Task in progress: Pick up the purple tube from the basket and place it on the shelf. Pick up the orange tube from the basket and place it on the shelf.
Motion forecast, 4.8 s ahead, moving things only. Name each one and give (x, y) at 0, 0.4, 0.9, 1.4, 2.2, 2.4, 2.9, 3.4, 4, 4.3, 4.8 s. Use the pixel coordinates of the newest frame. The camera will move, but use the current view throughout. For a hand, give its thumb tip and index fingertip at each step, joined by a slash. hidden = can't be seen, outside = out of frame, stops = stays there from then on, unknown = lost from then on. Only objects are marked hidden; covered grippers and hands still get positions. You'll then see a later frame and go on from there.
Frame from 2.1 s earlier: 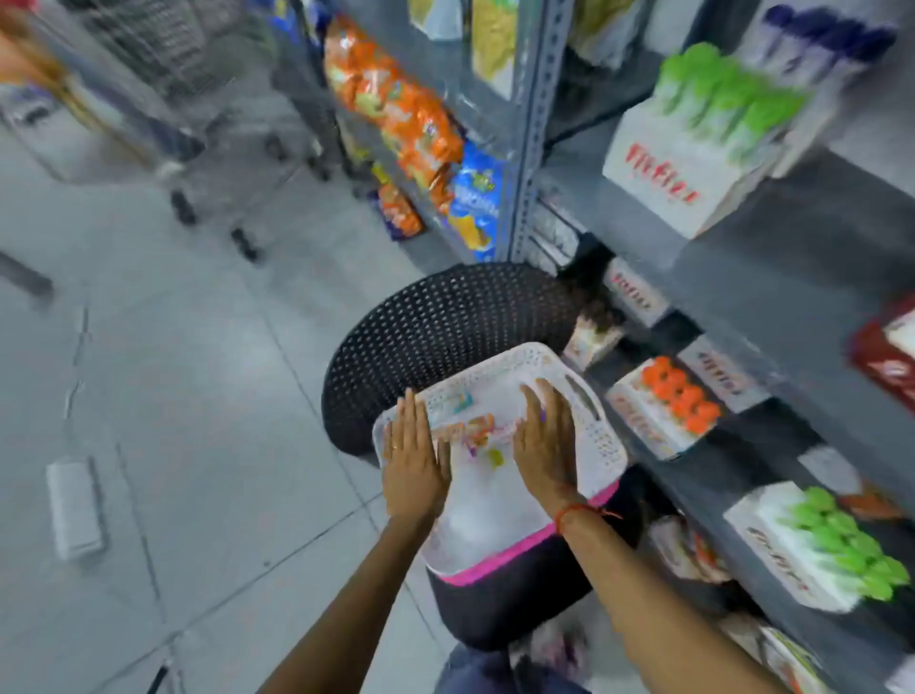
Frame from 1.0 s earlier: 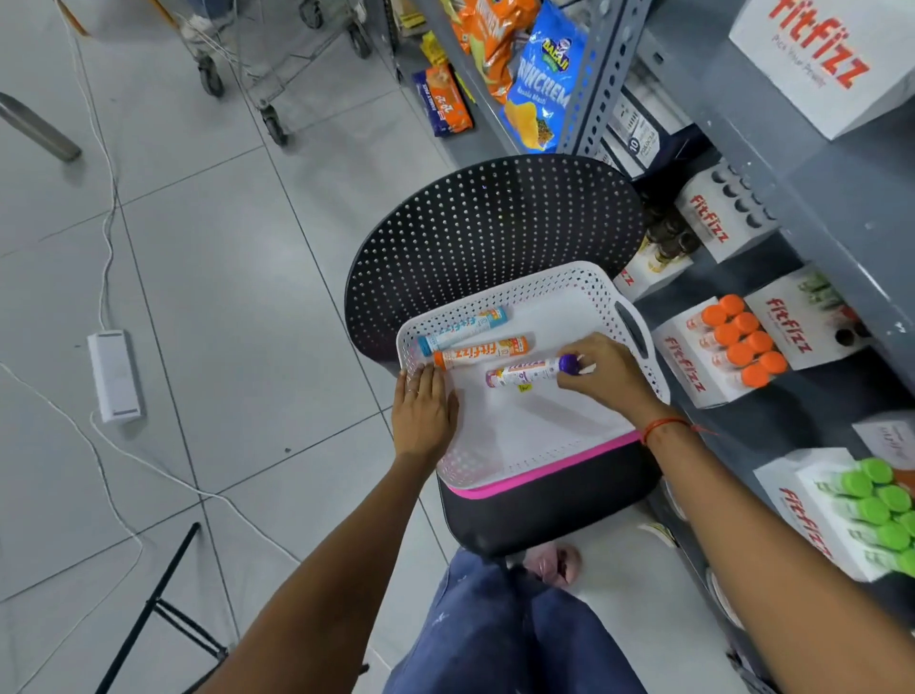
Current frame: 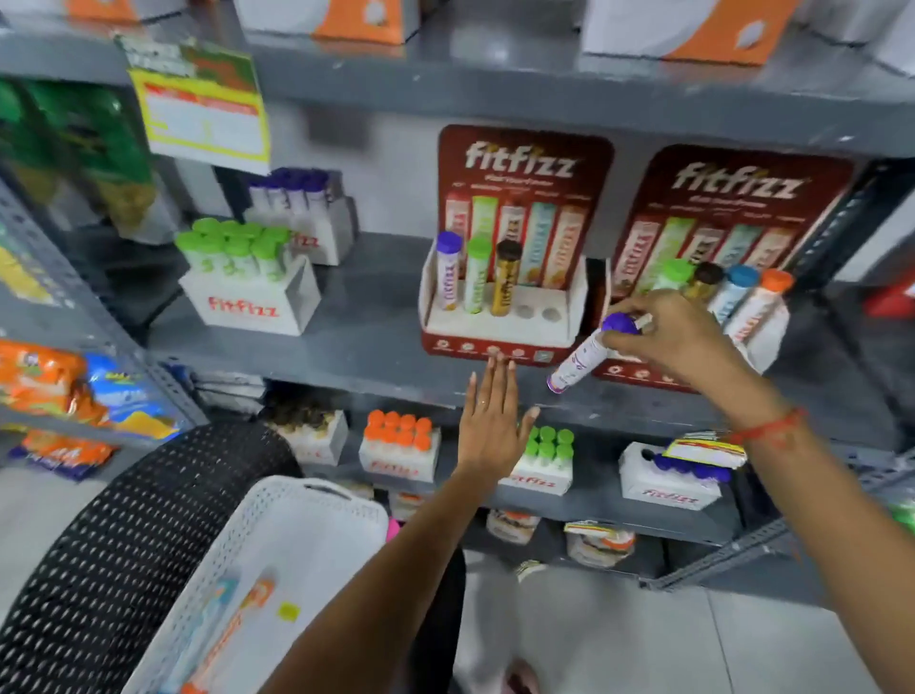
purple-capped fitfizz tube: (589, 355) (655, 294) (646, 275) (627, 295) hidden hidden hidden hidden (617, 299) stops
orange-capped fitfizz tube: (229, 635) (229, 635) (229, 635) (229, 635) (229, 635) (229, 635) (240, 626) (270, 563) (472, 351) (543, 293) (555, 270)
left hand: (530, 411)/(503, 372) (539, 413)/(512, 379) (537, 416)/(513, 375) (533, 417)/(508, 386) (342, 552)/(309, 527) (236, 676)/(201, 676) outside outside (424, 400)/(404, 372) (463, 388)/(431, 366) (463, 392)/(431, 362)
right hand: (604, 334)/(609, 324) (678, 274)/(665, 263) (654, 261)/(652, 238) (633, 282)/(623, 262) (348, 503)/(342, 490) (284, 604)/(282, 588) outside (256, 585)/(245, 564) (471, 336)/(463, 310) (558, 271)/(536, 256) (571, 244)/(569, 232)

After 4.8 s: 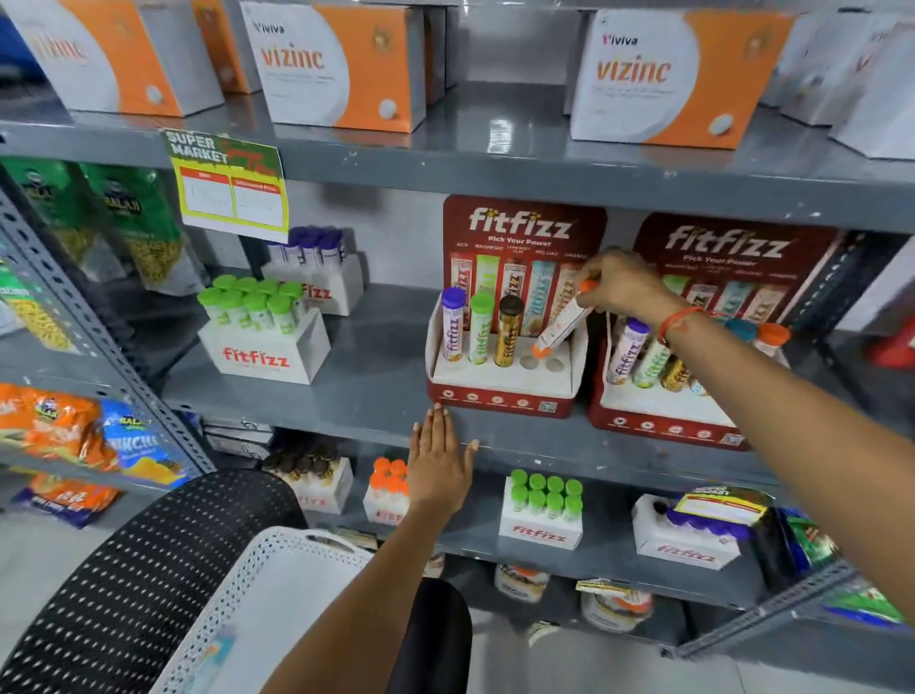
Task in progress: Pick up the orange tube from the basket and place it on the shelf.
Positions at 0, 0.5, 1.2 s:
right hand: (580, 298)/(578, 286) (578, 294)/(575, 291) (570, 329)/(559, 306)

